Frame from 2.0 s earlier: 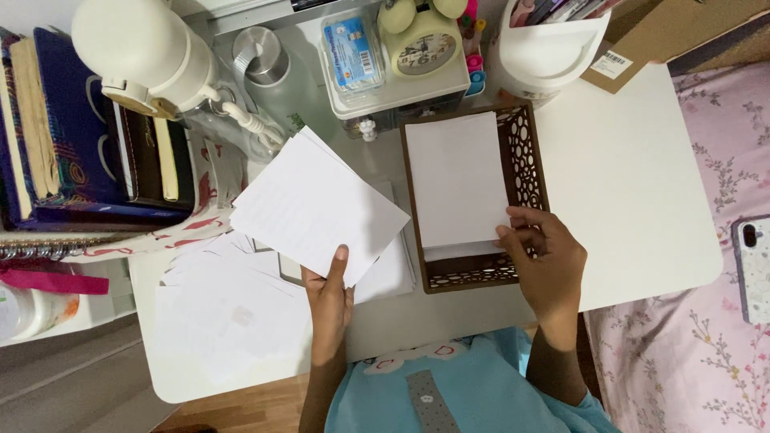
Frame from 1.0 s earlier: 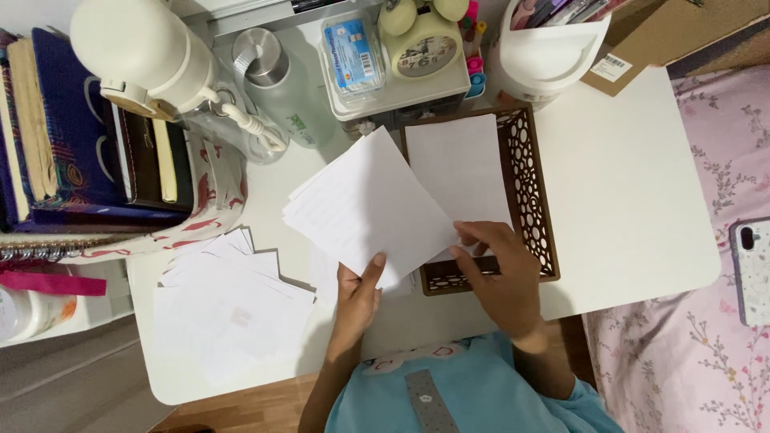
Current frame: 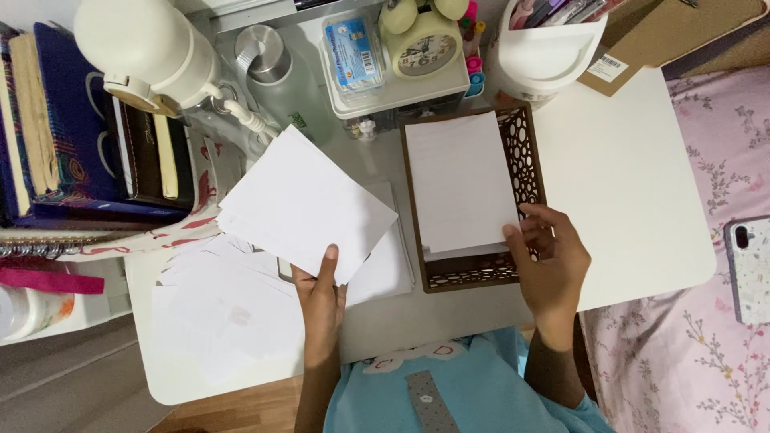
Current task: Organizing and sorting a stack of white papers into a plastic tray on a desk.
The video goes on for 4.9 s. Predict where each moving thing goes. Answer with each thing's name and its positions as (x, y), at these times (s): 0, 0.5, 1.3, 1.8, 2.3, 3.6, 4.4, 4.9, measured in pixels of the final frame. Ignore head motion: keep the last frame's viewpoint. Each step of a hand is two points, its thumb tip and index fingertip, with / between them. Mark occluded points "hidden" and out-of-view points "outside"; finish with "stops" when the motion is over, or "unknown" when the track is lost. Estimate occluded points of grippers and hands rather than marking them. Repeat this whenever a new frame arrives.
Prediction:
stack of white papers: (307, 204) (319, 204) (353, 206) (371, 212) (363, 216) (195, 260) (124, 311) (260, 240)
white paper sheet: hidden hidden hidden hidden hidden (355, 272) (250, 316) hidden
left hand: (334, 250)/(322, 230) (343, 250)/(335, 236) (361, 254)/(363, 251) (382, 258)/(370, 269) (343, 251)/(370, 250) (207, 314)/(211, 318) (142, 365)/(160, 311) (251, 296)/(286, 255)
right hand: (508, 226)/(522, 205) (498, 222)/(515, 203) (486, 229)/(496, 211) (437, 249)/(450, 227) (427, 249)/(435, 224) (389, 267)/(390, 239) (289, 295)/(268, 280) (340, 273)/(343, 239)

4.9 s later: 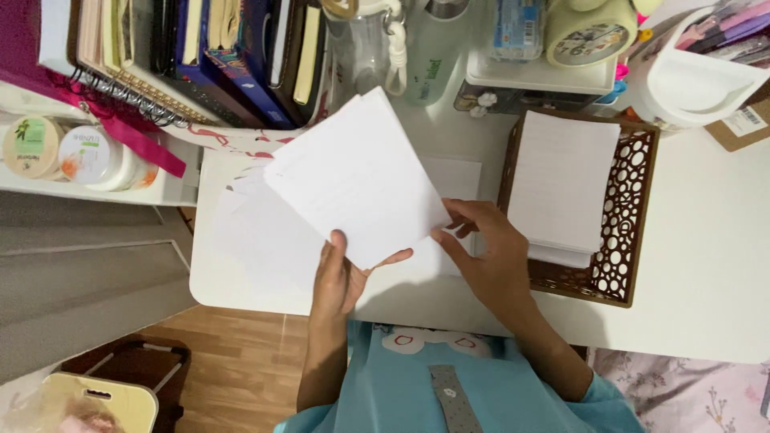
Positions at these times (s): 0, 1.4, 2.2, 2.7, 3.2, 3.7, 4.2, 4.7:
stack of white papers: (356, 180) (413, 161) (435, 173) (452, 185) (454, 189) (444, 184) (460, 192) (438, 180)
left hand: (336, 230)/(369, 204) (400, 205)/(415, 192) (407, 213)/(441, 202) (413, 225)/(453, 220) (417, 227)/(456, 213) (410, 217)/(450, 206) (430, 229)/(465, 218) (423, 218)/(458, 214)
right hand: (433, 235)/(445, 204) (595, 245)/(610, 236) (567, 235)/(593, 217) (493, 236)/(532, 188) (492, 242)/(532, 193) (571, 231)/(586, 215) (506, 238)/(550, 195) (552, 233)/(581, 213)

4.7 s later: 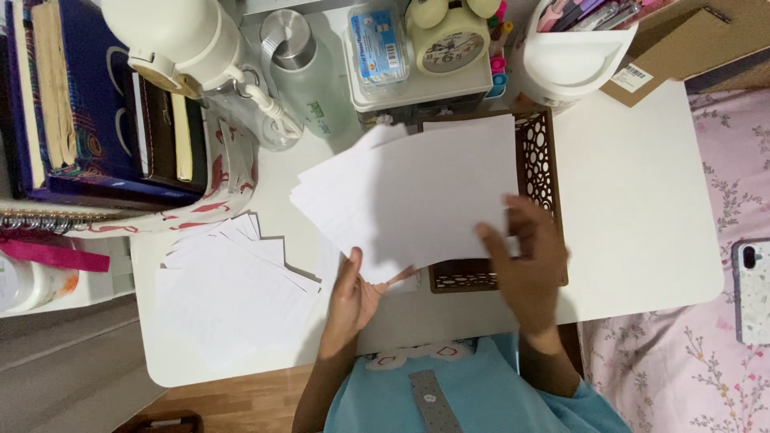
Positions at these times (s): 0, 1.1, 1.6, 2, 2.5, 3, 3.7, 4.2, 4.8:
stack of white papers: (361, 204) (342, 205) (349, 205) (352, 201) (362, 199) (368, 198) (337, 195) (320, 197) (361, 201)
white paper sheet: (433, 198) (471, 182) (478, 181) (478, 181) (478, 181) (478, 181) hidden hidden hidden
left hand: (354, 247)/(391, 231) (326, 248)/(358, 227) (330, 247)/(363, 228) (335, 244)/(367, 225) (334, 251)/(373, 222) (338, 251)/(384, 223) (314, 247)/(348, 215) (295, 252)/(319, 215) (328, 248)/(372, 221)
right hand: (476, 230)/(496, 206) (485, 207)/(512, 166) (442, 187)/(434, 136) (443, 187)/(437, 137) (434, 231)/(439, 183) (428, 228)/(447, 200) (502, 217)/(522, 206) (507, 213)/(522, 197) (497, 219)/(518, 197)

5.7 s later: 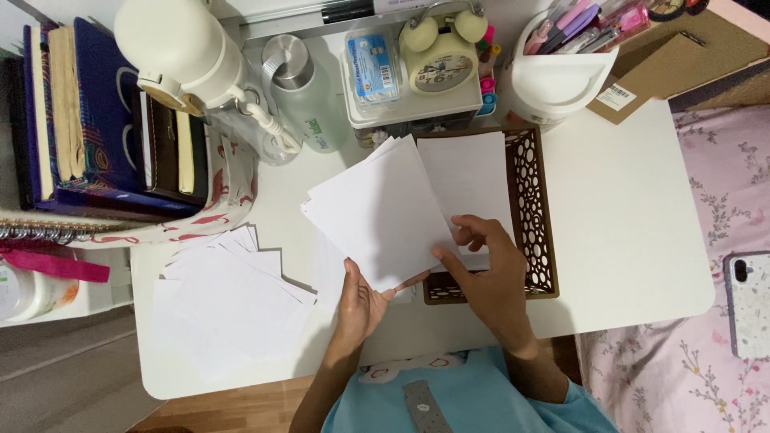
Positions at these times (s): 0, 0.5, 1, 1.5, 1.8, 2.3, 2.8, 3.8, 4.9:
stack of white papers: (377, 214) (333, 204) (319, 205) (324, 207) (327, 208) (357, 204) (371, 203) (338, 205) (382, 211)
left hand: (348, 260)/(391, 240) (306, 253)/(335, 219) (296, 258)/(320, 223) (299, 260)/(323, 224) (302, 259)/(328, 224) (325, 253)/(360, 220) (343, 253)/(381, 227) (315, 256)/(346, 224) (349, 255)/(392, 235)
right hand: (436, 251)/(454, 222) (511, 232)/(531, 210) (500, 227)/(521, 204) (446, 194)/(437, 154) (439, 195)/(426, 153) (445, 203)/(441, 156) (437, 243)/(442, 211) (516, 224)/(531, 212) (453, 246)/(469, 216)

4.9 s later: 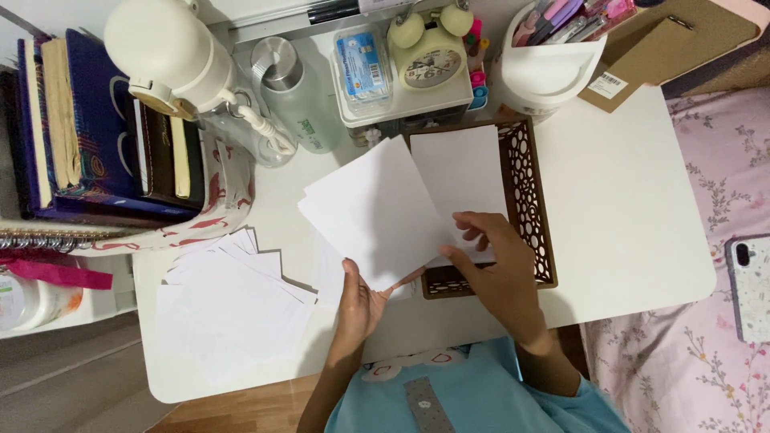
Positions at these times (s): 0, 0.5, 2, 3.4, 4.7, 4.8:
stack of white papers: (374, 214) (371, 214) (340, 210) (339, 209) (332, 209) (331, 209)
white paper sheet: hidden (382, 208) (454, 188) hidden hidden hidden
left hand: (342, 259)/(385, 237) (347, 259)/(389, 241) (317, 259)/(351, 228) (331, 254)/(345, 231) (321, 255)/(334, 235) (321, 253)/(336, 234)
right hand: (444, 246)/(459, 215) (439, 249)/(449, 228) (484, 223)/(499, 205) (504, 199)/(518, 184) (423, 221)/(417, 152) (421, 230)/(415, 156)

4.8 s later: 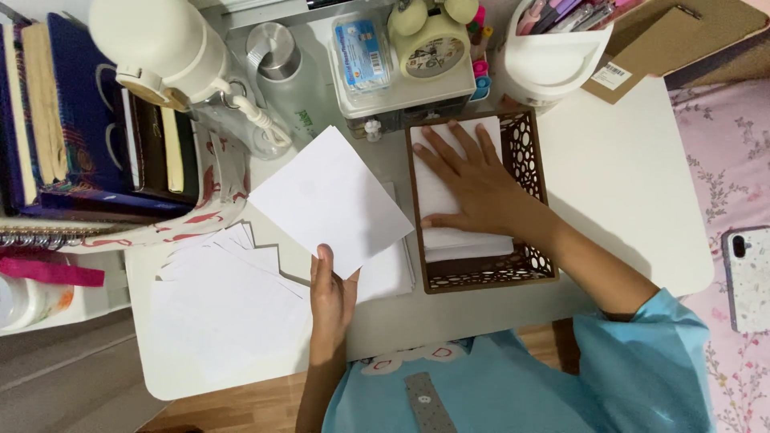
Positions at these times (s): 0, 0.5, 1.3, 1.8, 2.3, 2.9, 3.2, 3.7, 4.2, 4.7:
stack of white papers: (331, 202) (353, 202) (368, 212) (380, 213) (366, 213) (356, 204) (399, 201) (460, 193) stops
white paper sheet: hidden hidden hidden (392, 197) (475, 175) (459, 182) (465, 179) hidden hidden hidden
left hand: (321, 247)/(335, 228) (341, 249)/(354, 231) (360, 246)/(377, 235) (352, 246)/(381, 227) (350, 241)/(338, 218) (334, 235)/(321, 208) (361, 234)/(349, 204) (411, 217)/(388, 167) (427, 224)/(414, 182) (430, 229)/(423, 186)
right hand: (423, 225)/(418, 148) (427, 225)/(423, 149) (429, 251)/(437, 223) (444, 225)/(452, 214) (515, 196)/(527, 191) (497, 200)/(505, 186) (503, 201)/(514, 184) (503, 206)/(519, 186) (502, 196)/(514, 176) (494, 212)/(499, 186)

